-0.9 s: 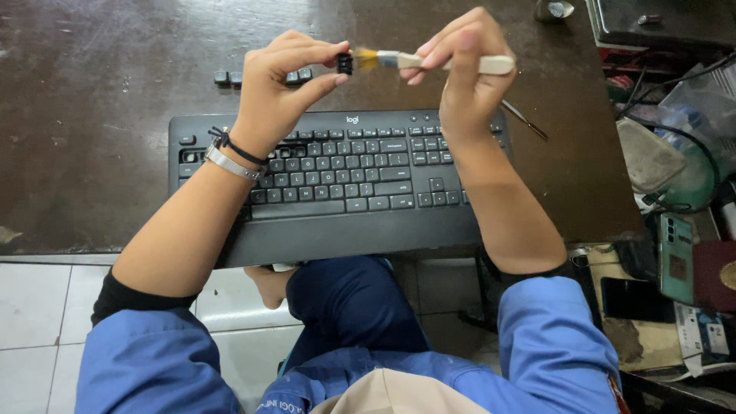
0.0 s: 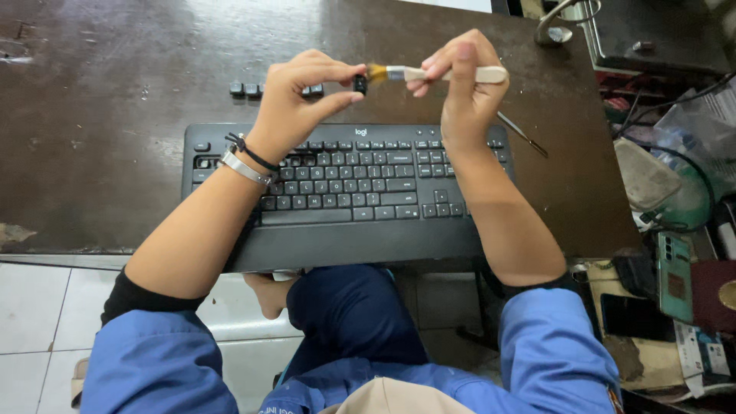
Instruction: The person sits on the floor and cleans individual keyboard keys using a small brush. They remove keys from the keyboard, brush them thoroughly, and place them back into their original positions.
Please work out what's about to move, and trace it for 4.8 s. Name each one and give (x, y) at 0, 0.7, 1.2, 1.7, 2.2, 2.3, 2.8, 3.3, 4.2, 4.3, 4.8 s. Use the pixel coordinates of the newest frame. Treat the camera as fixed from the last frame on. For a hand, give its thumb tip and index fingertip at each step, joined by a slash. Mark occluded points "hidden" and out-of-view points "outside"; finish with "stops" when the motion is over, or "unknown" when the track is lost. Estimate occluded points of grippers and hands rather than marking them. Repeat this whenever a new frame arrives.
small brush with pale handle: (437, 74) (437, 80) (397, 99) (397, 101) (355, 154) (354, 155) (296, 193) (369, 194) (346, 147) stops
black keycap: (360, 84) (351, 73) (344, 74) (352, 93) (309, 149) (309, 152) (311, 167) (313, 188) (310, 148) (312, 148) (314, 152)
left hand: (362, 96)/(363, 72) (355, 85)/(353, 59) (354, 82)/(357, 53) (356, 103)/(366, 68) (299, 140)/(304, 143) (288, 133)/(294, 134) (189, 90)/(208, 104) (301, 213)/(293, 186) (308, 161)/(307, 142) (310, 161)/(310, 142) (310, 159)/(313, 145)
right hand: (465, 44)/(432, 79) (433, 37)/(416, 76) (366, 87)/(367, 83) (351, 104)/(353, 87) (314, 156)/(315, 149) (311, 156)/(311, 148) (248, 208)/(238, 197) (321, 179)/(314, 183) (314, 160)/(306, 141) (319, 159)/(311, 141) (319, 155)/(318, 147)

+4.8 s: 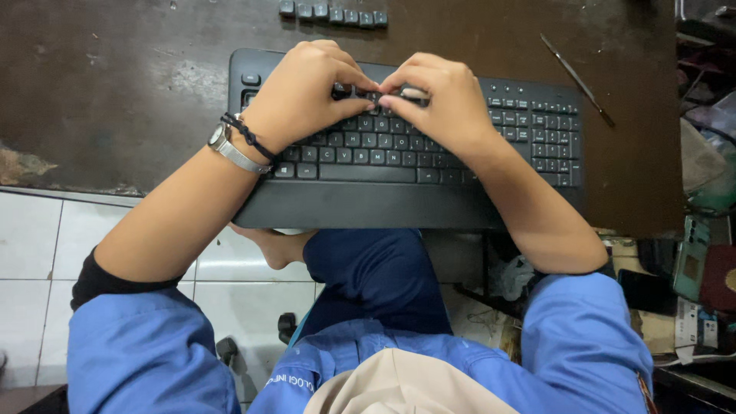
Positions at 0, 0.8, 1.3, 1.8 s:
left hand: (373, 107)/(377, 90) (367, 109)/(366, 97) (365, 108)/(366, 99) (370, 109)/(365, 103)

